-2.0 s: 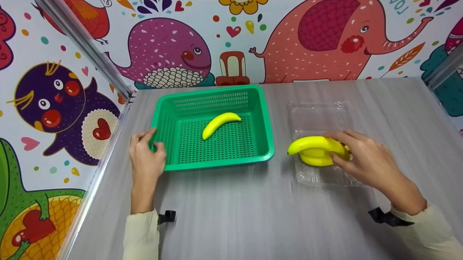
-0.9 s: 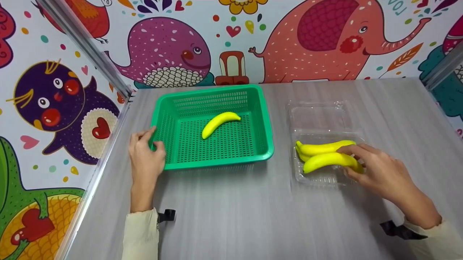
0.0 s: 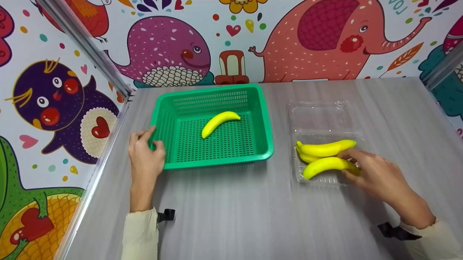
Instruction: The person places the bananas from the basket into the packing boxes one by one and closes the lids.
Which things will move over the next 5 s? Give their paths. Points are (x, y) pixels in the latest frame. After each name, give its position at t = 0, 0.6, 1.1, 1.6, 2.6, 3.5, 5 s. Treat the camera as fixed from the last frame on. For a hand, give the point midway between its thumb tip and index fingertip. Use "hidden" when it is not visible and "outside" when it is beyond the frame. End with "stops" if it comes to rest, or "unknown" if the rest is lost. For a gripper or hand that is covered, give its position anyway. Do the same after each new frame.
right hand: (341, 170) (341, 168) (329, 155) (299, 145) (244, 135) (228, 136) (227, 126)

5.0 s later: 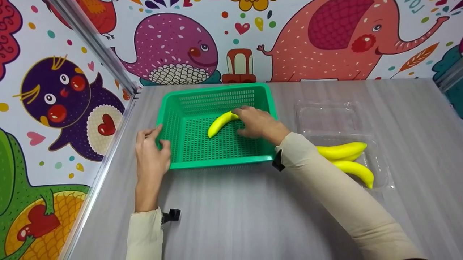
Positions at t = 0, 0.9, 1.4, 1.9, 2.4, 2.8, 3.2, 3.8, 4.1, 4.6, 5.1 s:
yellow banana: (223, 120) (224, 123) (221, 121) (221, 122) (225, 125) (228, 128) (232, 131) (229, 122) (232, 115) (243, 115) (259, 120)
right hand: (234, 125) (238, 131) (235, 130) (230, 135) (235, 136) (239, 139) (239, 132) (237, 127) (239, 120) (251, 120) (269, 126)

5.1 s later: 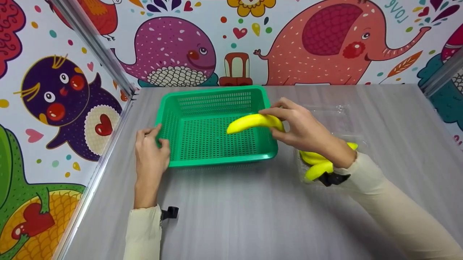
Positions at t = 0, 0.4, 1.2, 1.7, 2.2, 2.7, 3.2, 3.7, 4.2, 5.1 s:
yellow banana: (256, 120) (277, 128) (316, 146) (329, 154) (332, 162) (334, 166) (333, 178) stops
left hand: (160, 133) (160, 133) (159, 134) (160, 134) (160, 134) (160, 134) (160, 133) (179, 125) (238, 122) (292, 121)
right hand: (265, 126) (285, 134) (325, 153) (338, 161) (343, 167) (344, 172) (351, 168) (366, 156) (373, 141) (370, 133)

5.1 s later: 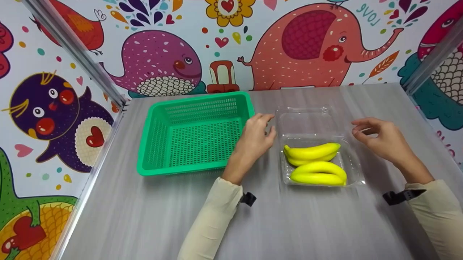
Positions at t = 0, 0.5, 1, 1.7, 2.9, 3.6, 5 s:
clear plastic clamshell box: (314, 144) (314, 144) (314, 144) (315, 143) (318, 142) (321, 150) (320, 160)
left hand: (274, 124) (279, 125) (281, 128) (280, 129) (281, 121) (284, 132) (284, 165)
right hand: (351, 132) (349, 131) (344, 132) (344, 131) (361, 128) (367, 136) (360, 166)

